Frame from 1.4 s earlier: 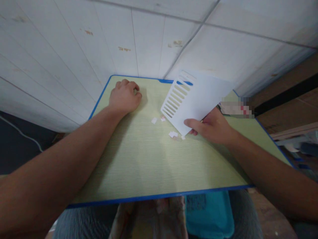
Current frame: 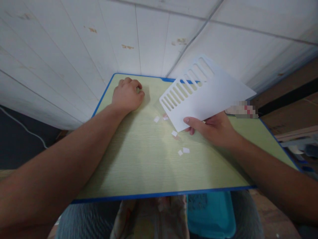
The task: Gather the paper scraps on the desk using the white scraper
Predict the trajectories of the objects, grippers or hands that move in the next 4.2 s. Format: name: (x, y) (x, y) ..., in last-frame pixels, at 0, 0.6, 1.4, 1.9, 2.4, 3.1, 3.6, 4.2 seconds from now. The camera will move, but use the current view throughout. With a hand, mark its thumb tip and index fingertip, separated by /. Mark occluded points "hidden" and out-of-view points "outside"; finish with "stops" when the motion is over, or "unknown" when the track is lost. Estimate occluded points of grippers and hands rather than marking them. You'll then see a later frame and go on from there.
white slotted plastic scraper: (204, 94) (205, 93) (192, 112) (172, 153) (212, 90) (257, 165) (247, 150) (273, 156)
small white paper scrap: (174, 133) (182, 132) (180, 153) (180, 153) (180, 153) hidden hidden hidden
right hand: (178, 121)/(189, 126) (184, 121)/(194, 124) (182, 145)/(184, 134) (184, 171)/(194, 159) (195, 137)/(203, 127) (222, 171)/(226, 179) (215, 156)/(218, 164) (243, 162)/(243, 163)

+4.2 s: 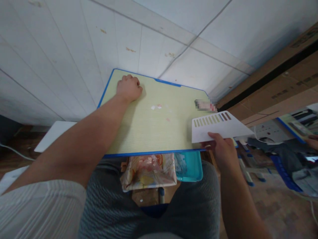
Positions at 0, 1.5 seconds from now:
white slotted plastic scraper: (219, 127) (178, 101)
right hand: (205, 132)/(206, 135) (169, 111)/(172, 121)

